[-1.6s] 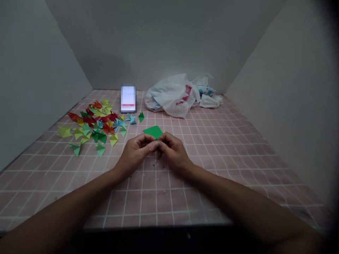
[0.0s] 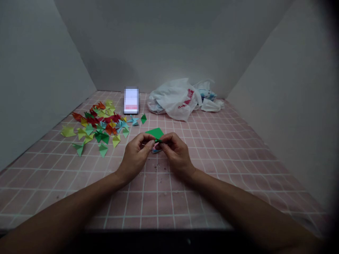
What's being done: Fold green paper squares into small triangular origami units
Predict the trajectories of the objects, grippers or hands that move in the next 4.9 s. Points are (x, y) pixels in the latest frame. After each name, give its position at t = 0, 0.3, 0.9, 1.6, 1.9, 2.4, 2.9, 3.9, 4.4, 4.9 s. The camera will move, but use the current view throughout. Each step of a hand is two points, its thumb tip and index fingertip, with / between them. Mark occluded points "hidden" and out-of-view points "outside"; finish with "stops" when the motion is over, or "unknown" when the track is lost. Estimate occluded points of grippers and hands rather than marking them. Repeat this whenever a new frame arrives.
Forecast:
left hand: (155, 141)/(156, 140) (157, 142)/(157, 143) (157, 141)/(156, 145) (158, 143)/(157, 146) (158, 142)/(156, 144) (161, 145)/(156, 143) (160, 144)/(156, 143) (159, 145)/(158, 141) (160, 147)/(159, 144) (160, 149)/(158, 140)

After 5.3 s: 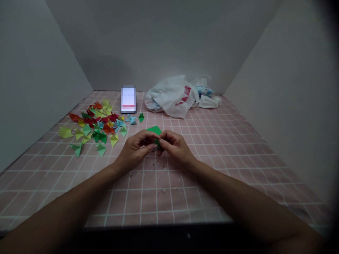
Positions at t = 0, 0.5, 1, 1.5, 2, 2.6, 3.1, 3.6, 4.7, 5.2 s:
left hand: (158, 145)/(159, 141) (155, 144)/(157, 144) (155, 137)/(156, 142) (155, 140)/(155, 140) (154, 137)/(154, 140) (153, 136)/(153, 140) (153, 136)/(153, 141) (156, 145)/(154, 140) (155, 141)/(151, 137) (154, 140)/(152, 139)
right hand: (156, 140)/(158, 143) (159, 137)/(163, 133) (157, 138)/(157, 139) (157, 137)/(157, 139) (156, 139)/(157, 140) (155, 142)/(157, 142) (158, 143)/(158, 146) (159, 142)/(160, 145) (157, 141)/(160, 139) (158, 139)/(161, 139)

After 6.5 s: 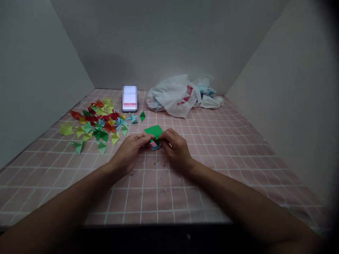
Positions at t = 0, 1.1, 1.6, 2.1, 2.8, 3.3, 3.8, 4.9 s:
folded green origami unit: (157, 140) (157, 142) (155, 141) (154, 135) (105, 136) (61, 142) (59, 147) (59, 147)
left hand: (155, 137)/(155, 141) (155, 137)/(154, 144) (152, 136)/(150, 140) (140, 132)/(140, 138) (180, 218)/(168, 214) (183, 212)/(175, 213) (182, 216)/(175, 215) (162, 149)/(163, 145)
right hand: (161, 140)/(159, 144) (161, 141)/(160, 144) (159, 140)/(159, 141) (158, 137)/(160, 137) (111, 135)/(111, 134) (74, 138)/(67, 141) (69, 135)/(60, 136) (159, 145)/(161, 144)

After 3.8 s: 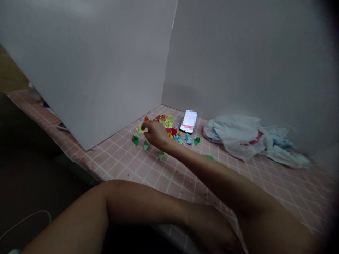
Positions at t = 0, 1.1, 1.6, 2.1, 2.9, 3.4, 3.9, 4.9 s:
green paper square: (209, 157) (209, 157) (209, 157) (210, 167) (209, 167) (210, 166) (210, 167) (214, 167)
left hand: outside (221, 183)/(222, 179) (214, 176)/(212, 173) (210, 175)/(216, 160) (208, 172)/(213, 164) (209, 170)/(212, 166) (210, 166)/(211, 167) (223, 165)/(213, 164)
right hand: (148, 133)/(143, 131) (214, 176)/(214, 175) (217, 175)/(215, 176) (218, 175)/(219, 168) (223, 175)/(218, 170) (222, 176)/(218, 170) (222, 176)/(216, 175) (234, 170)/(231, 169)

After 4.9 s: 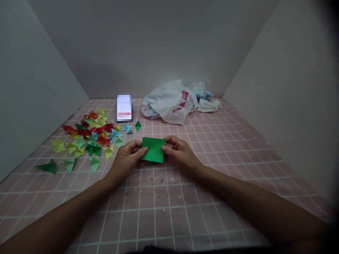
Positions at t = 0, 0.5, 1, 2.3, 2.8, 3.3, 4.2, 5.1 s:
right hand: (161, 147)/(161, 146) (161, 151)/(159, 146) (164, 149)/(164, 148) (162, 151)/(165, 155) stops

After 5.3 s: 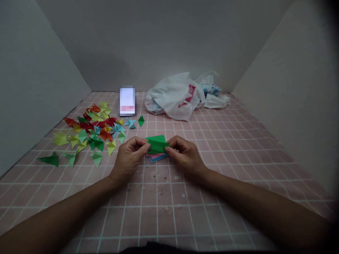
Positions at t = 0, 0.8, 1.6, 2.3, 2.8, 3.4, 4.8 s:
left hand: (151, 145)/(147, 147) (151, 145)/(144, 143) (151, 145)/(143, 142) (152, 147)/(143, 142) (157, 151)/(156, 143) (157, 151)/(153, 159) (158, 150)/(153, 157)

